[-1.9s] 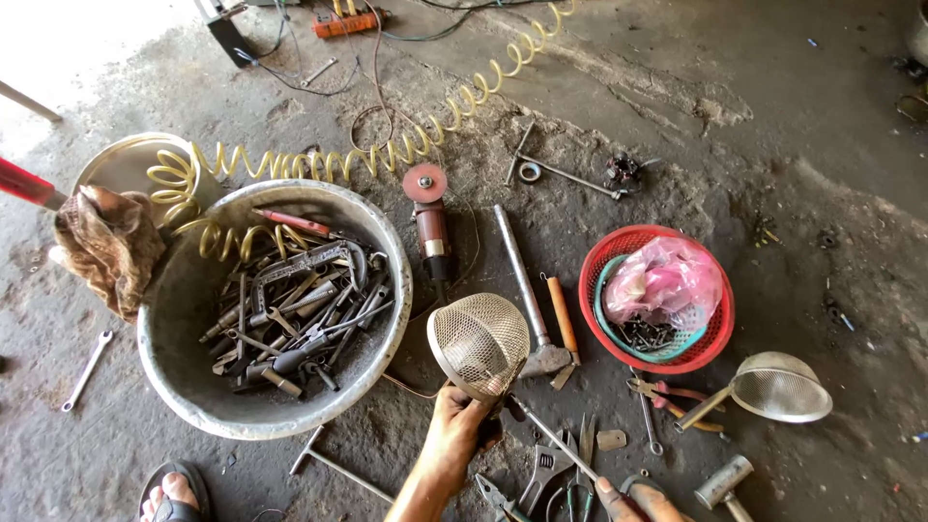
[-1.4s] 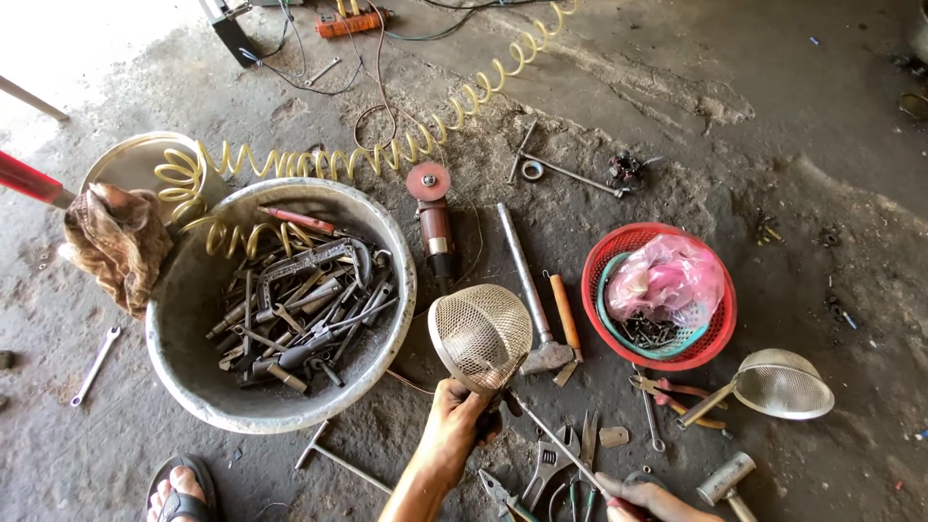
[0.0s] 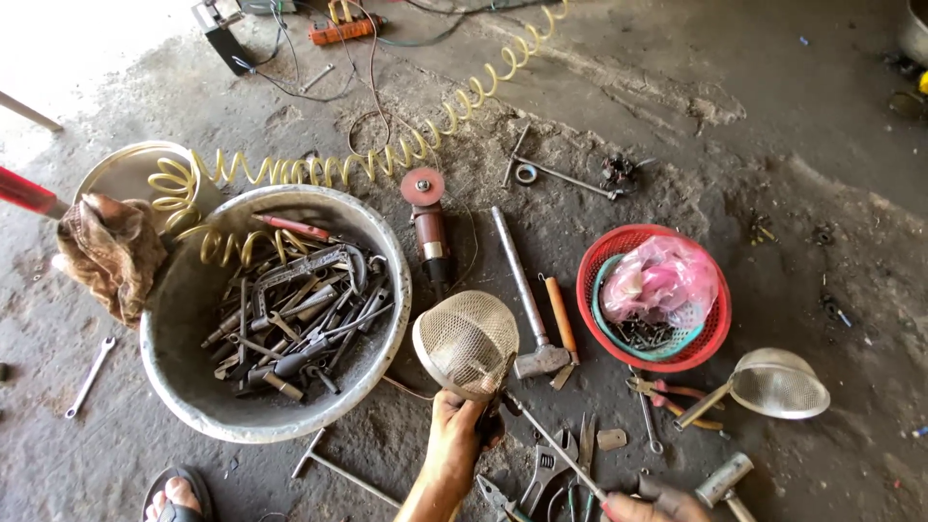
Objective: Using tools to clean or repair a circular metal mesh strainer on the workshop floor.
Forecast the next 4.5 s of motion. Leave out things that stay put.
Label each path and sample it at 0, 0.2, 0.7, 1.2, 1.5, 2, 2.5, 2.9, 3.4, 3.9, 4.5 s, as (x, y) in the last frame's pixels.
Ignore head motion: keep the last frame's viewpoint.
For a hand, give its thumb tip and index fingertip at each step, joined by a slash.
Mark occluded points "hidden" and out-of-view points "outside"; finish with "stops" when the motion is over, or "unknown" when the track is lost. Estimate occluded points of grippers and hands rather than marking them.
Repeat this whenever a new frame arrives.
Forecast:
mesh strainer with long wooden handle: (465, 342) (465, 340) (460, 334) (465, 342) (471, 351) (471, 347) (468, 351) (474, 351) (533, 363) (561, 367) (555, 366)
red-handled screwdriver: (594, 490) (597, 477) (584, 473) (586, 467) (586, 472) (585, 462) (596, 457) (565, 451) (551, 489) stops
left hand: (487, 386)/(495, 404) (482, 382)/(491, 399) (478, 377)/(484, 398) (480, 384)/(487, 399) (484, 390)/(492, 398) (484, 384)/(491, 385) (493, 385)/(500, 379) (501, 380)/(505, 384) (552, 410)/(544, 392) (574, 424)/(566, 403) (565, 422)/(559, 401)
right hand: (622, 506)/(610, 491) (609, 519)/(603, 477) (597, 481)/(592, 472) (599, 479)/(583, 460) (605, 479)/(587, 479) (596, 480)/(595, 464) (593, 474)/(608, 457) (560, 463)/(577, 428) (574, 441)/(580, 412) (583, 420)/(581, 415) (581, 428)/(572, 417)

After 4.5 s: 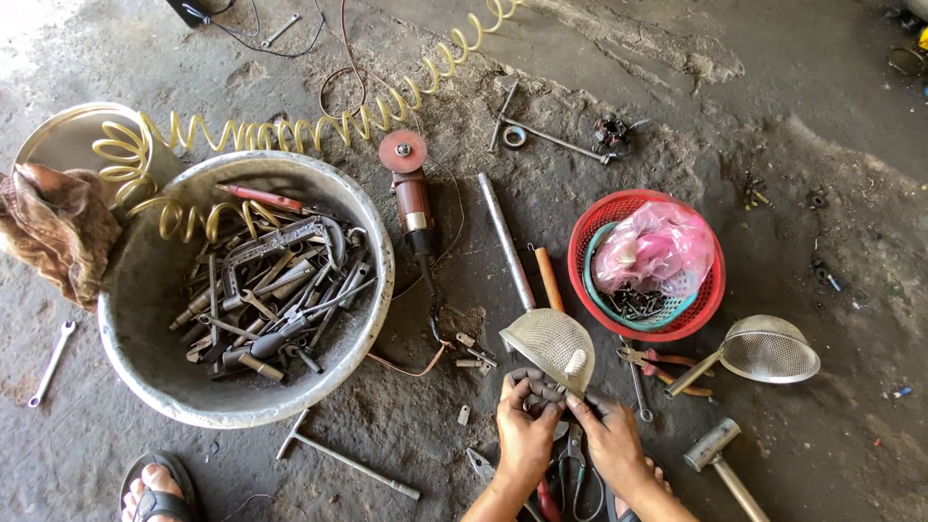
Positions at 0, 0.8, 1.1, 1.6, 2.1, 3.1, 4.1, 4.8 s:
mesh strainer with long wooden handle: (551, 348) (524, 346) (520, 348) (542, 349) (540, 351) (542, 347) (536, 340) (517, 340)
left hand: (561, 406)/(555, 384) (539, 392)/(537, 371) (534, 381)/(530, 364) (541, 399)/(543, 385) (523, 399)/(536, 376) (515, 384)/(515, 345) (483, 358)/(490, 349) (498, 382)/(497, 355)
right hand: (578, 411)/(568, 399) (551, 400)/(555, 391) (553, 398)/(551, 385) (564, 392)/(556, 386) (562, 391)/(557, 387) (561, 389)/(554, 390) (566, 388)/(570, 392) (546, 386)/(535, 388)

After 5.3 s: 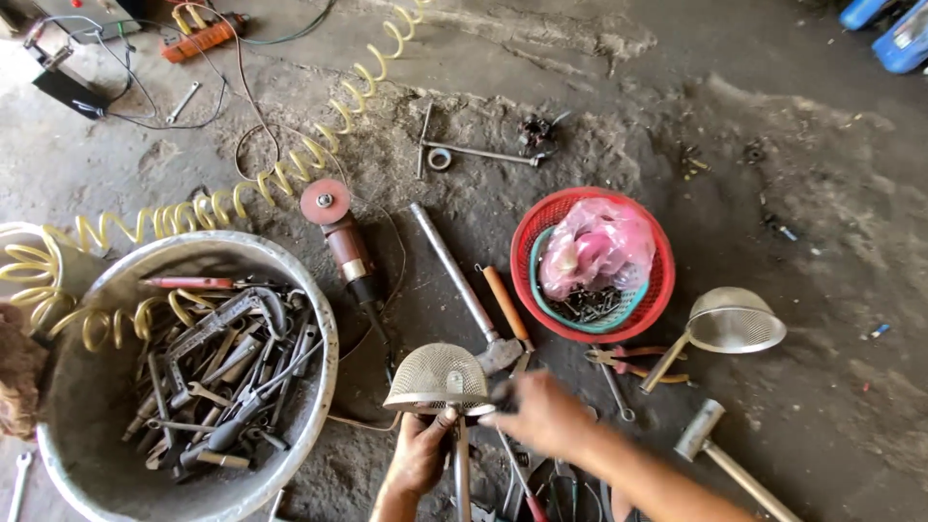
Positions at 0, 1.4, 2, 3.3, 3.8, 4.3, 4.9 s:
mesh strainer with long wooden handle: (438, 378) (399, 387) (439, 380) (458, 390) (467, 397) (477, 401) (482, 398)
pink plastic bag: (596, 248) (637, 306) (641, 320) stops
small metal nut: hidden hidden hidden (551, 322) (459, 435) hidden hidden
left hand: (447, 411)/(448, 401) (423, 416)/(424, 397) (446, 412)/(441, 394) (453, 431)/(436, 414) (461, 444)/(443, 422) (468, 454)/(466, 439) (467, 457)/(465, 435)
right hand: (491, 411)/(505, 406) (659, 296)/(650, 279) (575, 253)/(578, 256) (558, 330)/(558, 325) (476, 452)/(471, 429) (480, 452)/(470, 427) (469, 445)/(477, 421)

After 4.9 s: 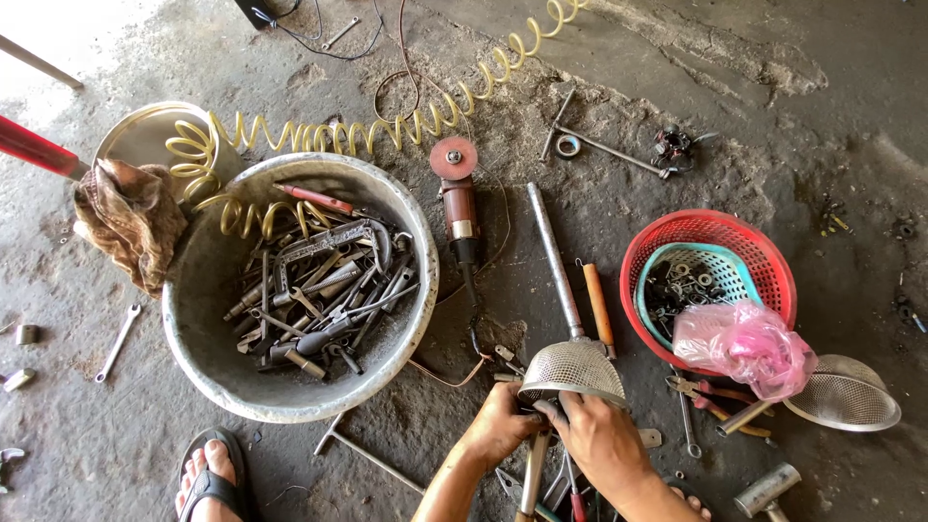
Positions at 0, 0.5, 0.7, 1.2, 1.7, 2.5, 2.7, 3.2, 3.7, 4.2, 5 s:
mesh strainer with long wooden handle: (571, 376) (577, 378) (579, 378) (580, 376) (563, 375) (509, 367) (504, 366) (504, 367) (503, 371) (506, 373) (513, 379)
red-handled screwdriver: (574, 492) (574, 492) (574, 492) (574, 492) (574, 492) (603, 466) (629, 459) (631, 488) (629, 487) (627, 485) (641, 478)
left hand: (550, 424)/(548, 405) (553, 425)/(555, 405) (555, 426)/(556, 405) (554, 423)/(554, 407) (552, 417)/(550, 406) (533, 401)/(510, 389) (519, 401)/(533, 402) (524, 393)/(527, 394) (512, 393)/(528, 398) (517, 402)/(530, 404) (526, 411)/(539, 407)
right hand: (549, 416)/(559, 397) (572, 421)/(561, 390) (567, 420)/(566, 388) (568, 418)/(567, 398) (561, 446)/(570, 428) (595, 481)/(597, 469) (630, 477)/(633, 455) (638, 508)/(638, 474) (637, 506)/(632, 469) (635, 505)/(630, 466) (658, 502)/(650, 467)

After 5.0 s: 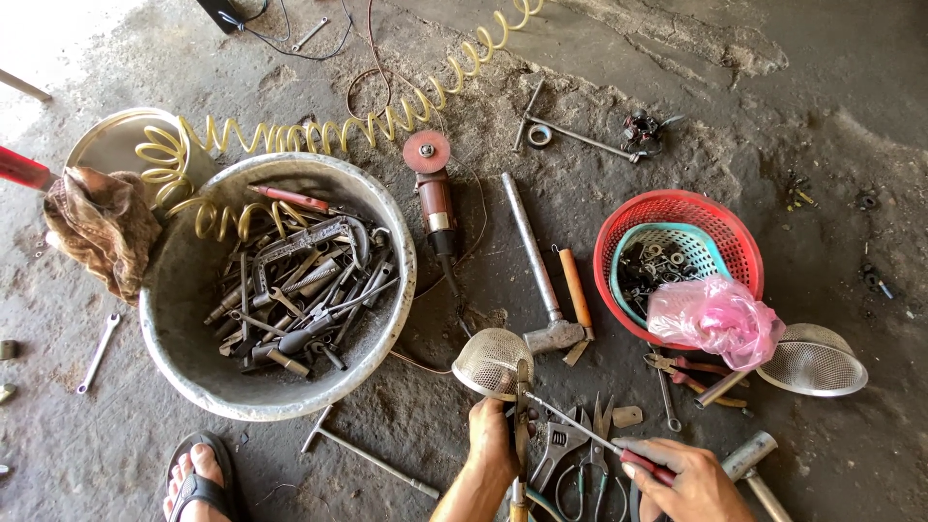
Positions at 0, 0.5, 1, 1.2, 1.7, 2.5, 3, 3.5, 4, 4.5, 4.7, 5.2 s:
mesh strainer with long wooden handle: (493, 364) (498, 366) (500, 366) (504, 364) (504, 362) (490, 344) (475, 325) (473, 319) (471, 318) (468, 314) (467, 312) (459, 315)
red-handled screwdriver: (618, 451) (625, 454) (630, 451) (634, 457) (636, 461) (627, 442) (621, 431) (611, 444) stops
left hand: (506, 395)/(519, 390) (511, 399)/(524, 396) (513, 400)/(526, 395) (513, 391)/(527, 390) (514, 394)/(530, 384) (501, 376)/(517, 377) (488, 368)/(503, 356) (489, 354)/(502, 355) (488, 356)/(502, 352) (486, 352)/(499, 354) (483, 351)/(497, 346) (481, 354)/(492, 349)
right hand: (635, 473)/(626, 441) (645, 483)/(628, 430) (651, 474)/(649, 447) (657, 474)/(653, 462) (654, 476)/(657, 460) (665, 481)/(666, 444) (656, 478)/(672, 432) (629, 474)/(642, 440) (650, 451)/(646, 445) (628, 476)/(643, 439) (628, 459)/(624, 445) (634, 462)/(642, 417)

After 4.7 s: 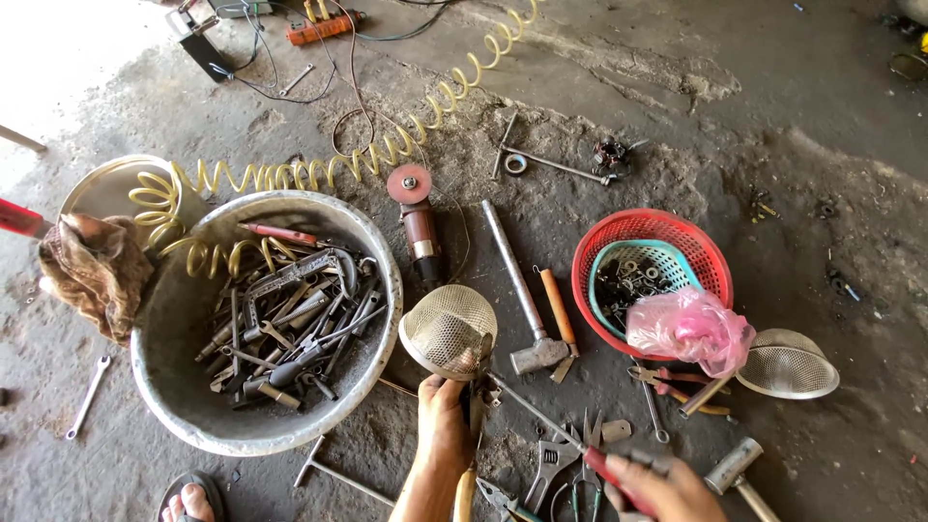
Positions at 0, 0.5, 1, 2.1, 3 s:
red-handled screwdriver: (584, 449) (584, 449) (583, 440) (604, 450) (614, 450)
left hand: (465, 367)/(478, 362) (463, 370)/(474, 365) (462, 368)/(464, 360) (478, 383)/(477, 369) (482, 382)/(486, 370)
right hand: (610, 466)/(606, 453) (611, 466)/(618, 422) (621, 465)/(609, 444) (636, 470)/(638, 461) (637, 480)/(633, 448)

